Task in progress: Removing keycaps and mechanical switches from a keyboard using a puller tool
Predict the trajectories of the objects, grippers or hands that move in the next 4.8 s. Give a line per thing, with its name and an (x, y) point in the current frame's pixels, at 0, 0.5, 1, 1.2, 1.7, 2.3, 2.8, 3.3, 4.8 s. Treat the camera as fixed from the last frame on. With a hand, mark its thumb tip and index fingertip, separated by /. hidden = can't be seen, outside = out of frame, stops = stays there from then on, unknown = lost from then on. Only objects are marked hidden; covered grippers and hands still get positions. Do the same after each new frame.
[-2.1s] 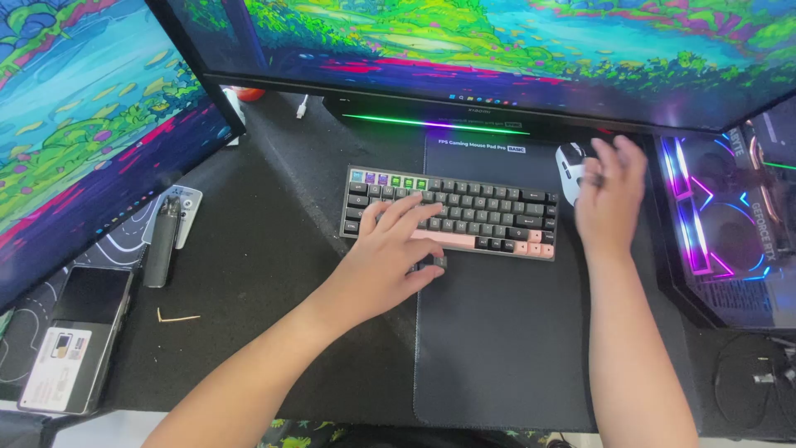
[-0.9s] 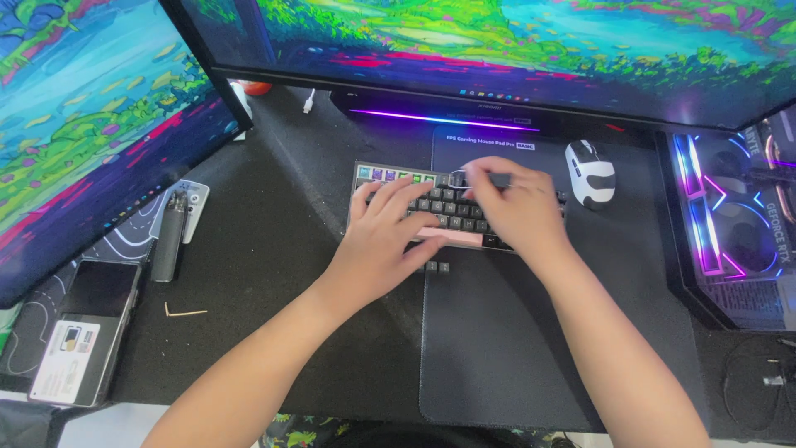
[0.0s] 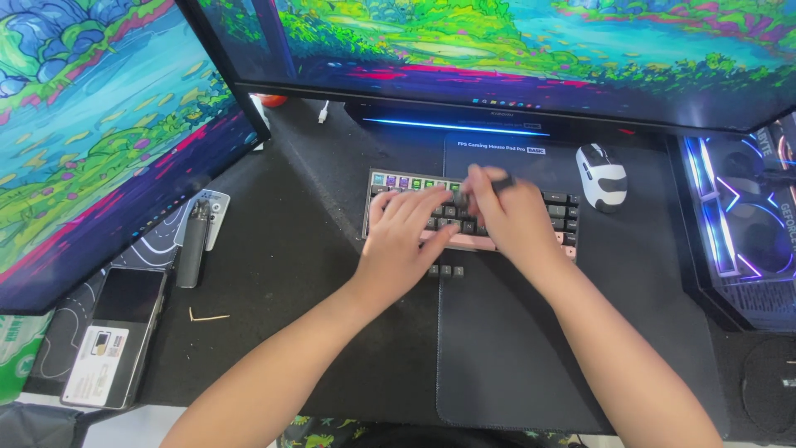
wire keycap puller: (500, 185) (533, 260) (538, 259) (568, 249) (567, 250) (540, 209) (483, 168) (529, 226) (582, 244)
dark grey keycap: (460, 199) (480, 255) (479, 256) (480, 264) (473, 271) stops
dark grey keycap: (471, 188) (471, 188) (471, 188) (471, 188) (471, 188) (471, 188) (476, 215) (481, 245) (485, 274)
left hand: (453, 227)/(452, 195) (480, 263)/(486, 240) (480, 263)/(483, 250) (483, 274)/(479, 257) (468, 279)/(462, 266) (475, 268)/(466, 240) (442, 218)/(437, 196) (479, 261)/(479, 224) (483, 283)/(481, 264)
right hand: (471, 170)/(468, 207) (496, 240)/(486, 258) (499, 241)/(494, 243) (532, 223)/(518, 232) (530, 225)/(516, 234) (513, 194)/(503, 194) (465, 172)/(476, 192) (497, 217)/(486, 243) (546, 218)/(532, 229)

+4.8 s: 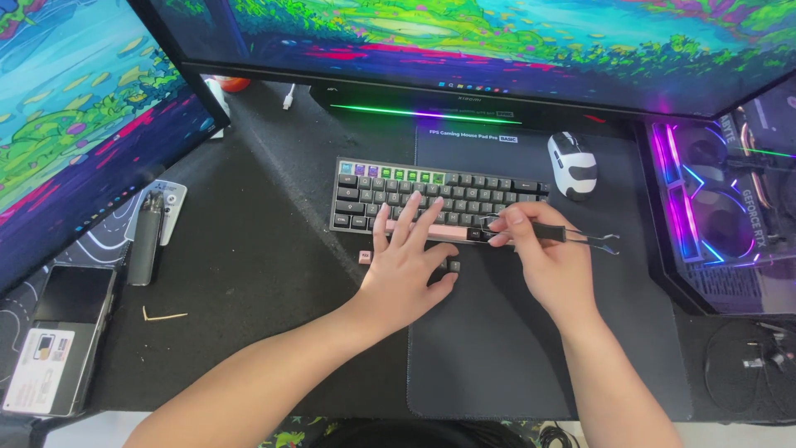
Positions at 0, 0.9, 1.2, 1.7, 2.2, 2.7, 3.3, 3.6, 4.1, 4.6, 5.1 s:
wire keycap puller: (549, 233) (488, 179) (465, 159) (498, 240) (516, 255) (521, 245) (580, 226) (570, 230) (566, 224) (501, 180) (509, 161)
dark grey keycap: (453, 178) (453, 178) (451, 202) (449, 245) (464, 253) (464, 254) (471, 268) stops
left hand: (453, 274)/(450, 255) (427, 230)/(419, 200) (424, 229)/(418, 199) (455, 259)/(454, 231) (465, 263)/(459, 250) (464, 260)/(467, 241) (467, 275)/(469, 259) (468, 278)/(467, 257) (468, 275)/(461, 258) (473, 276)/(460, 249) (448, 238)/(443, 210)
right hand: (512, 207)/(500, 219) (470, 176)/(464, 177) (446, 161)/(456, 181) (466, 227)/(461, 254) (480, 241)/(469, 236) (485, 233)/(471, 227) (547, 198)/(525, 200) (532, 206)/(512, 210) (548, 197)/(512, 202) (481, 166)/(476, 172) (481, 150)/(471, 177)

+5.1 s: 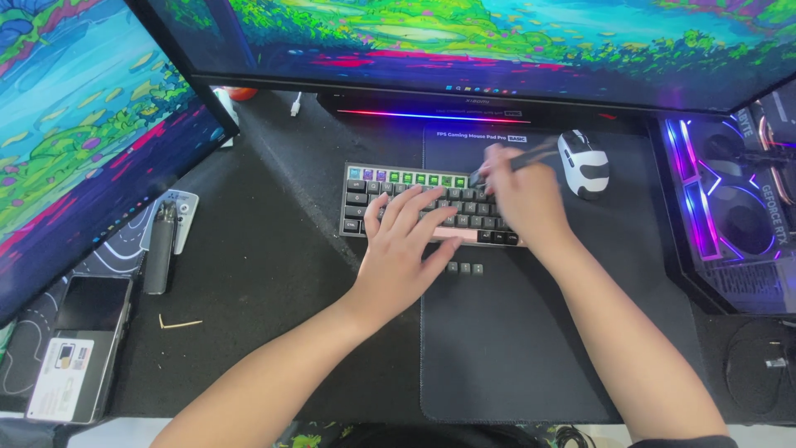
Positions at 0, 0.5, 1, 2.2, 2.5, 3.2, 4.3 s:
wire keycap puller: (520, 161) (535, 247) (562, 237) (580, 200) (523, 176) (525, 193) (601, 211)
dark grey keycap: (476, 179) (480, 256) (498, 238) (492, 270) stops
dark grey keycap: (490, 183) (490, 183) (490, 183) (490, 183) (490, 183) (482, 220) (514, 268)
left hand: (459, 240)/(454, 212) (480, 264)/(480, 239) (496, 246)/(499, 227) (497, 281)/(485, 254) (486, 258)/(471, 225) (483, 248)/(477, 218) (513, 278)/(509, 260)
right hand: (491, 150)/(481, 178) (501, 230)/(490, 256) (518, 216)/(505, 236) (562, 176)/(529, 189) (502, 166)/(496, 176) (494, 180)/(488, 227) (558, 192)/(543, 204)

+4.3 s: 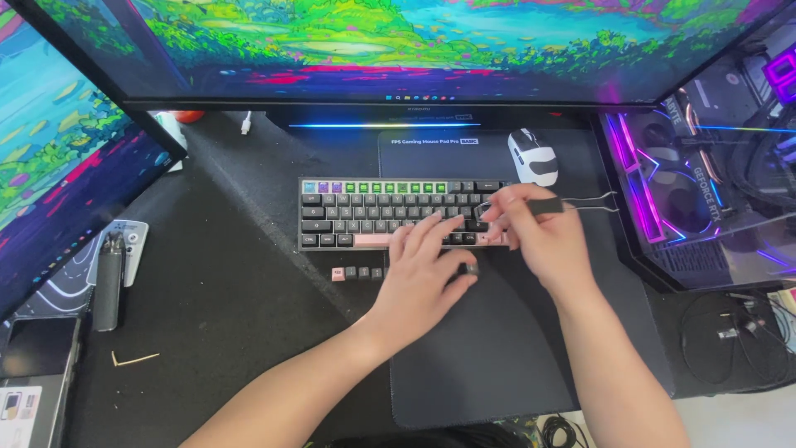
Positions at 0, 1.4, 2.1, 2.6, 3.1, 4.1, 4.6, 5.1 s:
wire keycap puller: (545, 205) (472, 174) (487, 232) (509, 229) (551, 213) (488, 175) (503, 182) (514, 230)
dark grey keycap: (455, 187) hidden (444, 244) (452, 234) (477, 268) stops
dark grey keycap with pink underside: (468, 185) (468, 185) (468, 185) (468, 185) (468, 185) (464, 198) (463, 205) (455, 246)
left hand: (472, 277)/(466, 260) (451, 261)/(437, 238) (449, 252)/(446, 226) (456, 246)/(450, 230) (478, 275)/(473, 262) (467, 268)/(450, 247) (450, 246)/(442, 219) (460, 254)/(455, 234)
right hand: (504, 190)/(492, 203) (453, 173)/(460, 185) (458, 222)/(450, 241) (472, 219)/(462, 223) (516, 188)/(497, 199) (469, 173)/(470, 190) (471, 172)/(470, 216) (483, 217)/(461, 236)

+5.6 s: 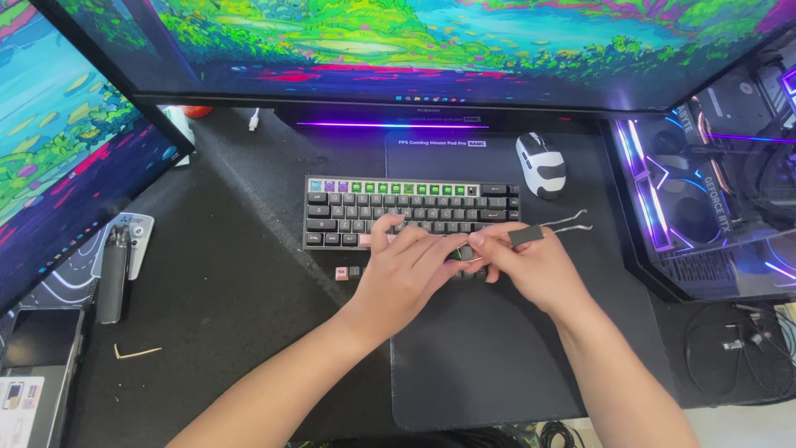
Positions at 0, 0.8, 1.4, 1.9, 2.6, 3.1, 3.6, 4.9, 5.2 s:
wire keycap puller: (526, 235) (559, 252) hidden hidden (527, 271) stops
green mechanical switch: hidden (441, 236) (453, 246) (459, 256) (464, 262) (488, 268) (487, 281) (472, 188) (471, 188)
left hand: (461, 258)/(463, 236) (444, 245)/(451, 226) (459, 258)/(458, 227) (469, 276)/(449, 212) (478, 289)/(452, 214) (482, 288)/(477, 253) (480, 293)/(481, 267) (499, 367)/(500, 367) (499, 368)/(500, 366)
right hand: (474, 240)/(471, 241) (534, 265)/(545, 280) (490, 259)/(477, 246) (472, 263)/(466, 255) (469, 266)/(470, 254) (479, 283)/(489, 260) (485, 292)/(491, 273) (479, 188)/(479, 191) (477, 190)/(479, 192)

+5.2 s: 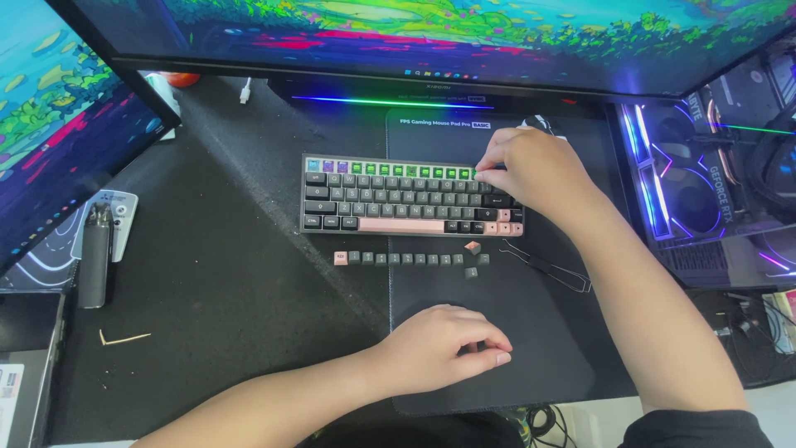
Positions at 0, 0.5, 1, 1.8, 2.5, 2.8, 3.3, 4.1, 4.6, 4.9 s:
dark grey keycap: (471, 273) (471, 273) (471, 273) (471, 273) (471, 273) (471, 273) (471, 273) (482, 260) (489, 253) (490, 254)
dark grey keycap with pink underside: (473, 248) (473, 248) (473, 248) (473, 248) (473, 248) (473, 248) (473, 248) (498, 254) (515, 259) (498, 273)
left hand: (505, 358)/(504, 356) (502, 357)/(503, 356) (500, 352)/(503, 350) (496, 346)/(501, 345) (496, 344)/(500, 343) (493, 342)/(499, 341) (492, 346)/(498, 344) (477, 287)/(473, 269) (482, 268)/(473, 257) (482, 270)/(484, 251)
right hand: (482, 176)/(484, 177) (482, 175)/(483, 178) (479, 178)/(478, 155) (493, 171)/(473, 173) (485, 175)/(496, 178) (484, 172)/(498, 181) (480, 177)/(473, 172) (488, 251)/(479, 249) (521, 248)/(511, 252) (521, 254)/(508, 253)

